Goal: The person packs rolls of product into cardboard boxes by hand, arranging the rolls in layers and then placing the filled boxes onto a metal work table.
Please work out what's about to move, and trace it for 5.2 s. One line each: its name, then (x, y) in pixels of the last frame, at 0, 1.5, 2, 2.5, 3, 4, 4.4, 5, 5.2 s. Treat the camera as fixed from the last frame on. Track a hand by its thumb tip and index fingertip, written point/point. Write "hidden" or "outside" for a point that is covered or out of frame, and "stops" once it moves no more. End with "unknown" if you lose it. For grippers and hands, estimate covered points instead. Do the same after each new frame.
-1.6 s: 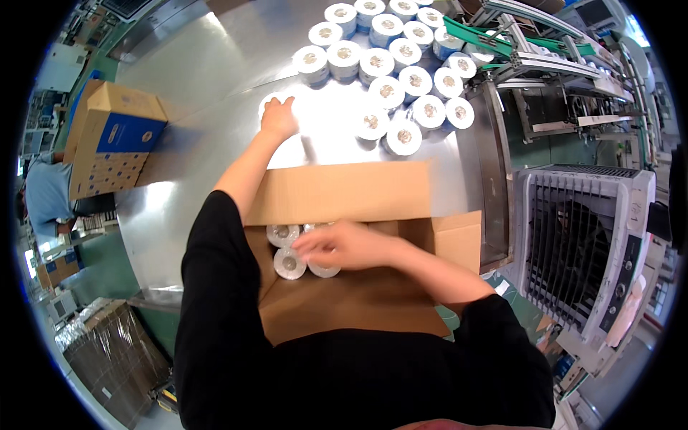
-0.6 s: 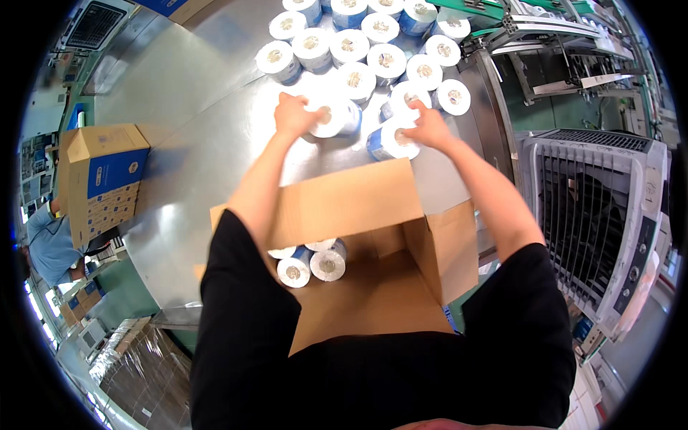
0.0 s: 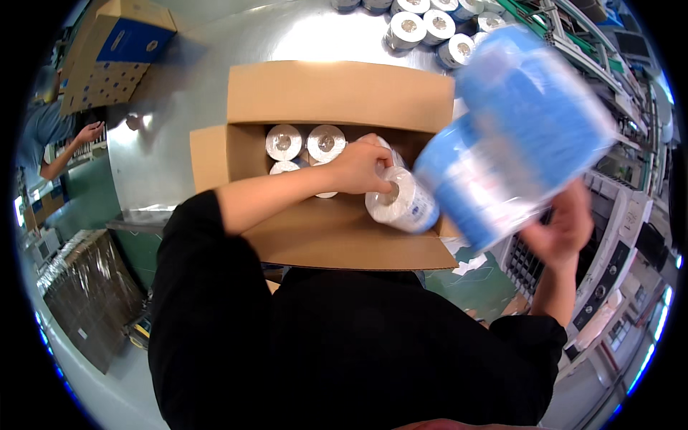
pair of blue-wrapped paper rolls: (391, 185) (353, 165) (353, 165) hidden hidden hidden hidden hidden hidden
pair of blue-wrapped paper rolls: (514, 138) (382, 170) (382, 170) (382, 170) (382, 170) hidden hidden hidden hidden
pair of blue-wrapped paper rolls: hidden (386, 26) (331, 100) (251, 162) (260, 170) (260, 170) (260, 170) (260, 170) hidden
pair of blue-wrapped paper rolls: hidden (468, 82) (531, 98) (291, 166) (294, 168) (294, 168) (294, 168) hidden hidden
pair of blue-wrapped paper rolls: outside outside outside outside outside (362, 187) (324, 166) (341, 162) (341, 162)
pair of blue-wrapped paper rolls: hidden hidden hidden (454, 53) (448, 48) (482, 60) (370, 181) (378, 167) (378, 167)
pair of blue-wrapped paper rolls: hidden hidden hidden (415, 18) (415, 18) (415, 18) (415, 18) (415, 18) (400, 17)
left hand: (385, 185)/(387, 165) (378, 39)/(385, 30) (284, 87)/(289, 68) (253, 175)/(261, 160) outside (336, 167)/(342, 153) (325, 180)/(335, 164) (397, 44)/(403, 21) (409, 34)/(408, 15)
right hand: (515, 204)/(551, 160) (460, 96)/(466, 79) (507, 123)/(540, 100) (295, 182)/(293, 154) (440, 64)/(452, 42) (484, 119)/(510, 75) (368, 189)/(374, 163) (476, 47)/(488, 37) (468, 33)/(478, 18)

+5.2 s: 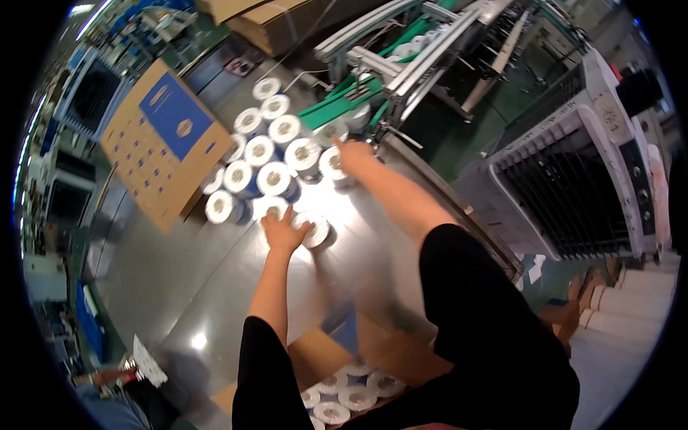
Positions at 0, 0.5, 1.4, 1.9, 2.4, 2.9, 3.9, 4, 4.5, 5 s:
pair of blue-wrapped paper rolls: (292, 220) (307, 241) outside outside stops
pair of blue-wrapped paper rolls: (334, 150) (361, 192) outside (310, 420) stops
pair of blue-wrapped paper rolls: (230, 192) (230, 192) (230, 192) (230, 192) (234, 187) (244, 216) (336, 394) (339, 396) stops
pair of blue-wrapped paper rolls: (288, 168) (288, 168) (288, 168) (288, 168) (297, 164) (308, 172) (366, 407) (385, 408) (373, 398) (377, 401)
left hand: (313, 222)/(297, 205) (313, 241)/(301, 229) outside/(279, 425) (255, 397)/(252, 387) (246, 186)/(227, 190) (262, 206)/(248, 210) (353, 386)/(350, 371) stops
right hand: (351, 163)/(345, 136) (355, 210)/(354, 175) outside/(314, 420) (298, 384)/(288, 371) (290, 175)/(321, 148) (312, 178)/(316, 150) (404, 388)/(373, 370) (409, 392)/(379, 374) (391, 388)/(367, 373) (392, 391)/(369, 376)

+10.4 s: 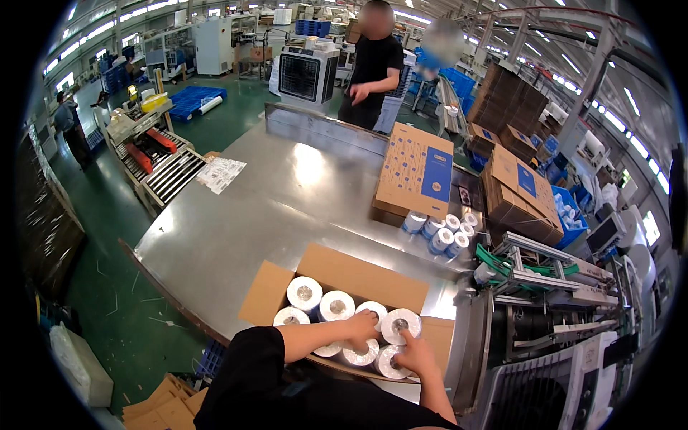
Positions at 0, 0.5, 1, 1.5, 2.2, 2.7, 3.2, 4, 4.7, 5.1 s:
pair of blue-wrapped paper rolls: (365, 333) (365, 335) (366, 334) (364, 334) (364, 345) (355, 356) stops
pair of blue-wrapped paper rolls: (398, 344) (399, 345) (406, 345) (397, 343) (397, 348) (388, 366) (391, 360) stops
left hand: (362, 347)/(376, 338) (361, 347)/(377, 339) (361, 348)/(374, 339) (363, 348)/(373, 340) (360, 357)/(361, 350) (351, 369)/(360, 360) (289, 324)/(277, 301) (278, 350)/(262, 323) (283, 353)/(265, 325) (288, 357)/(268, 329)
right hand: (398, 356)/(402, 333) (398, 356)/(402, 335) (402, 358)/(413, 335) (388, 327)/(402, 302) (375, 350)/(378, 325) (367, 361)/(375, 339) (366, 356)/(374, 335) unknown

